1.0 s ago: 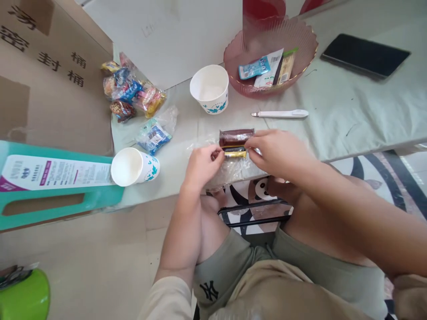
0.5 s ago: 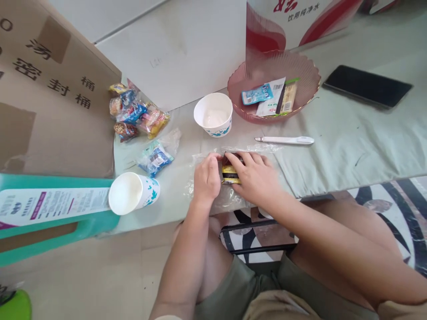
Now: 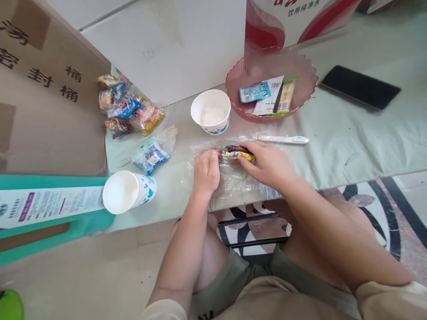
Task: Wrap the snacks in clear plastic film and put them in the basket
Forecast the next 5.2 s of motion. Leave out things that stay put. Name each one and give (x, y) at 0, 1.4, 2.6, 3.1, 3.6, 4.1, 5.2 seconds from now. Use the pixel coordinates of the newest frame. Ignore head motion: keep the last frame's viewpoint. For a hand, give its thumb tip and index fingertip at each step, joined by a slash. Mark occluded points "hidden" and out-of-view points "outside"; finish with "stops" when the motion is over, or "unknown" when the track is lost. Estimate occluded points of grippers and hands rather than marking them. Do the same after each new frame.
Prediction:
brown and yellow snack packets: (239, 154) (260, 91) stops
clear plastic film sheet: (231, 175) (230, 168) (219, 161) (227, 157) (228, 165) (231, 176) (236, 171)
left hand: (213, 150)/(224, 160) (203, 149)/(212, 159) (173, 161)/(176, 167) (188, 160)/(186, 165) (188, 165)/(187, 169) (198, 166)/(196, 161) (226, 149)/(227, 157)
right hand: (241, 158)/(238, 150) (257, 189)/(246, 186) (255, 161)/(262, 161) (263, 137)/(262, 146) (262, 153)/(265, 134) (265, 181)/(255, 151) (240, 155)/(247, 165)

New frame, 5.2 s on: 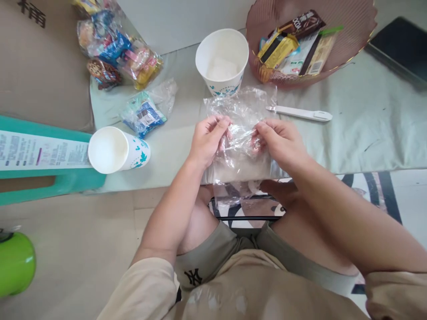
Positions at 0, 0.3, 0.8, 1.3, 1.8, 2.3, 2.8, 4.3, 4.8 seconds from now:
clear plastic film sheet: (240, 142) (245, 132) (242, 126) (241, 144) (241, 140) (242, 130) (242, 136) (222, 36) (220, 51)
left hand: (233, 112)/(231, 125) (237, 121)/(234, 124) (234, 137)/(236, 126) (216, 123)/(223, 134) (233, 133)/(225, 106) (233, 127)/(232, 128) (226, 132)/(225, 133) (216, 61)/(213, 51) unknown
right hand: (249, 121)/(253, 137) (256, 113)/(254, 128) (252, 135)/(245, 118) (268, 113)/(257, 123) (252, 129)/(264, 92) (249, 131)/(255, 130) (263, 122)/(260, 131) (257, 120)/(255, 118) (247, 120)/(244, 118)

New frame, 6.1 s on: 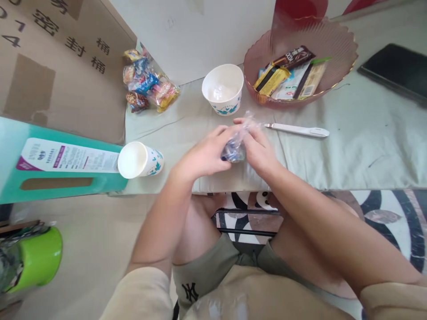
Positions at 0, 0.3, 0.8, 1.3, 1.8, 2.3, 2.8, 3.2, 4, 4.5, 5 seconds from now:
blue and mint green snack packets: (234, 148) (242, 150) (243, 147) (244, 148) (231, 132) (235, 131) (225, 132) (212, 132) (242, 147) (244, 145) (241, 143)
clear plastic film sheet: (238, 140) (244, 144) (241, 141) (242, 146) (231, 129) (235, 129) (226, 129) (212, 129) (242, 145) (254, 143) (242, 141)
white utility knife: (298, 130) (298, 130) (298, 130) (298, 130) (293, 131) (248, 141) (248, 149) (268, 143) (293, 132) stops
left hand: (225, 162)/(246, 128) (245, 163)/(233, 118) (234, 151)/(238, 142) (243, 144)/(238, 146) (228, 129)/(219, 127) (237, 130)/(228, 130) (221, 126)/(213, 128) (199, 124)/(198, 134) (240, 155)/(239, 143) (224, 146)/(225, 143) (217, 145)/(212, 130)
right hand: (237, 132)/(232, 125) (257, 143)/(256, 140) (248, 142)/(255, 138) (245, 148)/(247, 144) (286, 137)/(287, 128) (243, 139)/(245, 154) (244, 151)/(246, 162) (263, 147)/(266, 154) (258, 152)/(245, 138) (296, 139)/(295, 141) (287, 133)/(285, 122)

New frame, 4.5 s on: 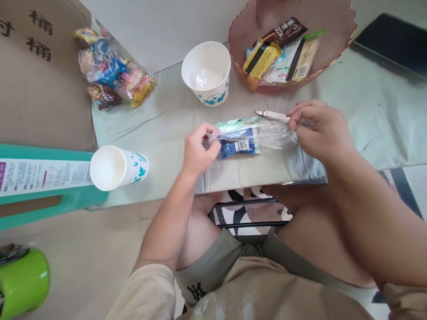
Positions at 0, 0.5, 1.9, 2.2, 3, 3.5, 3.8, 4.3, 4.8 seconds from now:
blue and mint green snack packets: (238, 139) (233, 137) (229, 139) (230, 139) (251, 107) (277, 46) stops
clear plastic film sheet: (250, 136) (238, 135) (223, 139) (225, 147) (233, 149) (235, 144) (223, 138) (227, 135) (227, 132)
left hand: (215, 141)/(216, 139) (207, 141)/(199, 125) (203, 158)/(202, 171) (207, 150)/(207, 149) (206, 139)/(210, 126) (204, 142)/(210, 126) (196, 142)/(204, 136) (204, 156)/(210, 157) (181, 142)/(177, 142)
right hand: (291, 127)/(291, 130) (286, 122)/(281, 109) (241, 140)/(235, 125) (233, 150)/(231, 119) (255, 119)/(273, 108) (259, 146)/(258, 150) (245, 161)/(245, 163) (261, 167)/(255, 145) (284, 125)/(291, 96)

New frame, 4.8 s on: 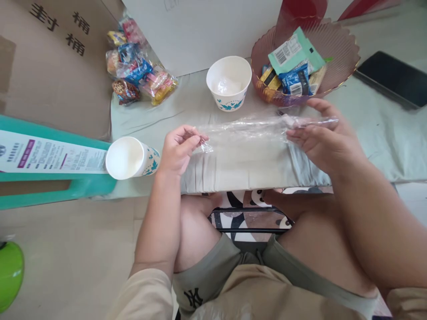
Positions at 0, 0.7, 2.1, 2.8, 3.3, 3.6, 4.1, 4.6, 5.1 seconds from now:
clear plastic film sheet: (244, 132) (244, 141) (236, 145) (239, 156) (244, 136) (249, 151) (248, 157) (254, 133) (253, 135)
left hand: (200, 138)/(196, 138) (202, 124)/(194, 128) (200, 135)/(201, 124) (224, 151)/(220, 141) (226, 139)/(220, 145) (218, 142)/(222, 140) (226, 156)/(240, 155) (239, 150)/(240, 145) (236, 139)/(237, 143)
right hand: (298, 131)/(305, 106) (285, 124)/(287, 123) (253, 160)/(240, 148) (262, 160)/(248, 153) (248, 170)/(236, 149) (255, 170)/(251, 169) (261, 172)/(255, 176) (260, 132)/(260, 142) (262, 135)/(266, 119)

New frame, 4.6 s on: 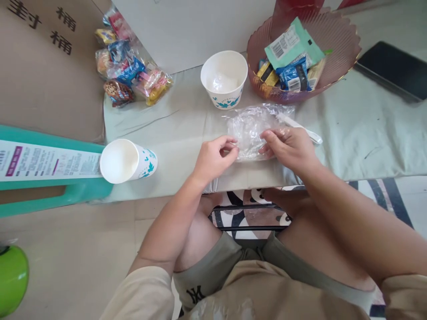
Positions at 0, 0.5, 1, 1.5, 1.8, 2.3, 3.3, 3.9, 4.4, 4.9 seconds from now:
clear plastic film sheet: (252, 132) (251, 134) (244, 136) (243, 135) (244, 133) (245, 139) (245, 142) (249, 139) (214, 58) hidden
left hand: (237, 150)/(237, 145) (234, 138)/(234, 142) (233, 139)/(235, 130) (237, 164)/(244, 138) (233, 150)/(239, 145) (225, 141)/(226, 127) (251, 142)/(243, 141) (253, 143)/(236, 130) (218, 81)/(208, 65) unknown
right hand: (257, 131)/(258, 141) (260, 134)/(264, 117) (261, 144)/(246, 140) (259, 155)/(252, 153) (259, 153)/(255, 139) (266, 140)/(260, 123) (246, 149)/(252, 148) (252, 147)/(253, 130) (263, 130)/(263, 115) (262, 136)/(261, 117)

